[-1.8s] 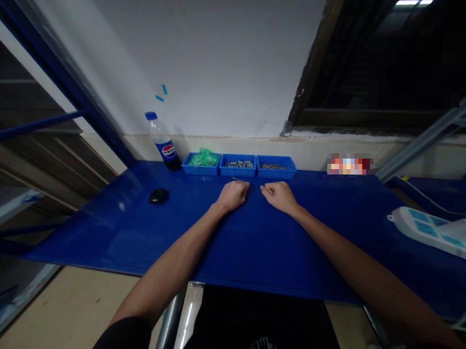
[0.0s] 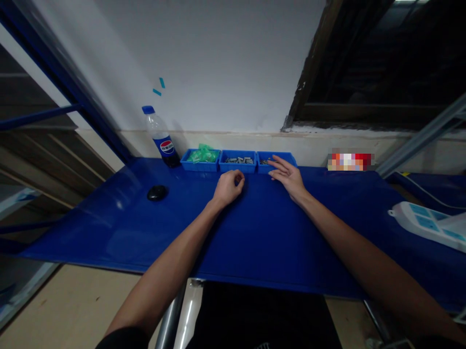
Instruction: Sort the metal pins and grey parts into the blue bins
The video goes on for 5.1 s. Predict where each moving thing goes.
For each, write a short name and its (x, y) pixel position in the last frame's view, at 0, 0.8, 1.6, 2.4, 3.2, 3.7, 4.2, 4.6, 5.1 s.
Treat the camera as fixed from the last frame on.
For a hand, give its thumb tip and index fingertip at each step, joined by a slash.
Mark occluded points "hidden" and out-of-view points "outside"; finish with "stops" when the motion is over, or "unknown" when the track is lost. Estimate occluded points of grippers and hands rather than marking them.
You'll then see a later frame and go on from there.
bunch of grey parts: (239, 160) (239, 160) (239, 160) (239, 160) (239, 160) (241, 164) (246, 169) (249, 172) (253, 178)
left hand: (242, 181)/(244, 181) (245, 183)/(239, 187) (243, 183)/(239, 187) (242, 184)/(240, 186) (229, 170)/(238, 164) (231, 176)/(240, 176) (236, 181)/(244, 181) (248, 186)/(245, 183) (252, 188)/(247, 182)
right hand: (269, 173)/(270, 158) (254, 184)/(264, 189) (255, 183)/(264, 188) (255, 182)/(263, 188) (255, 183)/(264, 187) (254, 179)/(260, 182) (255, 175)/(262, 170) (253, 177)/(263, 175) (255, 178)/(261, 176)

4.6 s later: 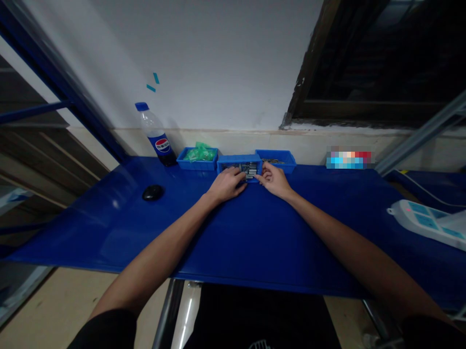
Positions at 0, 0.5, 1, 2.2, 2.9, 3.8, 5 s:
blue plastic bin: (240, 167) (240, 165) (240, 163) (240, 154) (235, 159) (239, 157) (239, 157)
blue plastic bin: (276, 161) (276, 161) (276, 161) (276, 161) (276, 161) (283, 151) (230, 161)
bunch of grey parts: (247, 171) (251, 176) (252, 181) (240, 192) stops
bunch of metal pins: (273, 161) (273, 161) (273, 161) hidden hidden (277, 152) (241, 178)
left hand: (246, 185)/(243, 182) (251, 187)/(246, 181) (253, 190)/(253, 171) (248, 179)/(246, 177) (243, 174)/(241, 173) (243, 167)/(244, 162) (230, 162)/(227, 152)
right hand: (251, 176)/(261, 173) (254, 176)/(259, 175) (255, 177)/(259, 180) (252, 169)/(256, 168) (250, 155)/(255, 149) (276, 160)/(286, 159) (245, 187)/(248, 175)

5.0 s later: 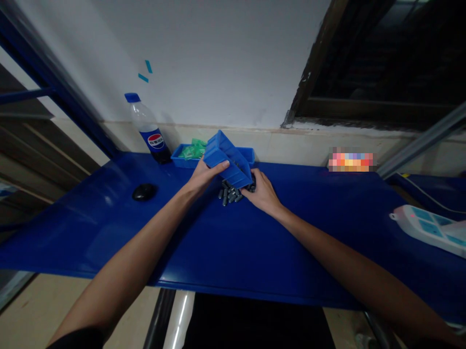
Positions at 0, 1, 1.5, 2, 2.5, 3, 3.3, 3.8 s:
blue plastic bin: (229, 161) (230, 170) (241, 168) (255, 154) (266, 142) (274, 161) stops
bunch of metal pins: (240, 178) (248, 183) (248, 194) stops
left hand: (229, 162)/(226, 151) (239, 173)/(233, 154) (250, 174)/(241, 150) (262, 169)/(247, 139) (237, 142)/(241, 144) (247, 166)/(247, 166) (242, 167)/(242, 162) (197, 174)/(197, 182)
right hand: (244, 188)/(247, 175) (249, 183)/(247, 176) (257, 169)/(254, 167) (256, 180)/(256, 171) (266, 154)/(263, 155) (277, 169)/(271, 165) (270, 165)/(266, 158) (207, 164)/(208, 160)

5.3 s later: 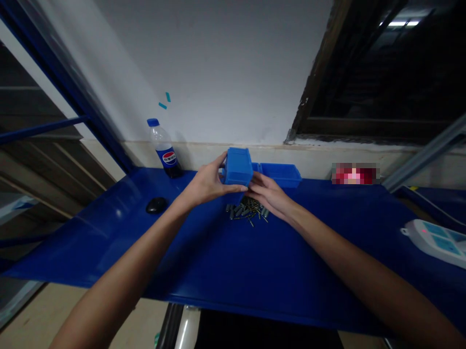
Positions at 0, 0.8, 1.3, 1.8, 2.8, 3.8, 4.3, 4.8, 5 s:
blue plastic bin: (238, 167) (261, 185) (261, 191) (246, 179) (192, 169) (206, 172) stops
left hand: (245, 189)/(238, 156) (265, 199)/(261, 168) (264, 204)/(266, 177) (251, 190)/(244, 163) (194, 174)/(172, 158) (231, 177)/(231, 169) (238, 189)/(243, 184) (241, 191)/(247, 187) (242, 192)/(248, 188)
right hand: (246, 185)/(238, 171) (269, 198)/(268, 194) (276, 186)/(276, 187) (269, 189)/(270, 189) (212, 176)/(212, 175) (270, 174)/(273, 182) (274, 184)/(286, 196) (274, 188)/(275, 189) (276, 192)/(273, 184)

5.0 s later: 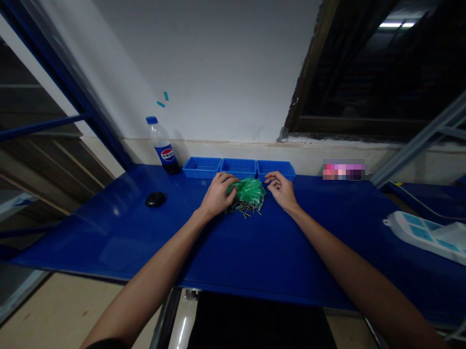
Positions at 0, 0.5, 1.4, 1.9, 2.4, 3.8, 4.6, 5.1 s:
bunch of green plastic bags: (248, 191) (249, 192) (239, 192) stops
small green plastic bag: hidden hidden (255, 180) (235, 175) hidden (204, 168) hidden hidden
small green plastic bag: hidden hidden hidden hidden hidden (259, 174) (209, 160) (203, 168)
left hand: (236, 186)/(242, 183) (248, 197)/(256, 184) (248, 183)/(246, 191) (231, 171)/(228, 180) (217, 167)/(219, 169) (237, 180)/(238, 173) (212, 163)/(213, 166) (217, 169)/(221, 170)
right hand: (268, 187)/(265, 179) (263, 189)/(262, 181) (265, 179)/(270, 168) (244, 174)/(241, 168) (259, 179)/(260, 176) (264, 167)/(257, 166) (250, 177)/(247, 172) (247, 183)/(242, 183)

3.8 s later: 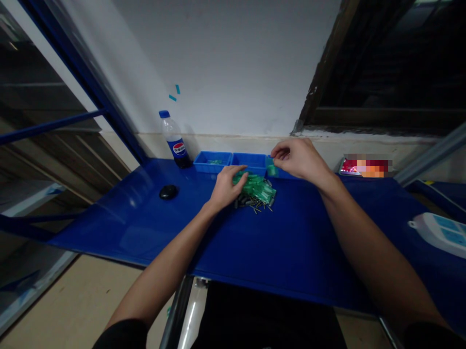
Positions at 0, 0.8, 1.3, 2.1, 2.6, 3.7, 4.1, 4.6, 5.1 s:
small green plastic bag: (272, 169) (220, 154) (214, 162) (214, 162) (214, 162) hidden hidden hidden hidden
small green plastic bag: hidden hidden hidden (250, 168) (243, 169) (214, 161) (214, 161) hidden hidden
small green plastic bag: hidden hidden hidden hidden hidden (253, 169) (251, 174) (220, 156) (214, 161)
left hand: (248, 175)/(249, 167) (223, 157)/(223, 160) (228, 164)/(232, 165) (242, 171)/(242, 170) (241, 167)/(236, 180) (242, 167)/(241, 170) (249, 176)/(243, 184) (229, 160)/(230, 162) (232, 165)/(235, 168)
right hand: (277, 161)/(270, 160) (262, 172)/(259, 167) (258, 178)/(253, 178) (255, 165)/(252, 155) (256, 169)/(252, 163) (260, 166)/(254, 160) (255, 170)/(250, 158) (269, 188)/(253, 179) (265, 174)/(258, 175)

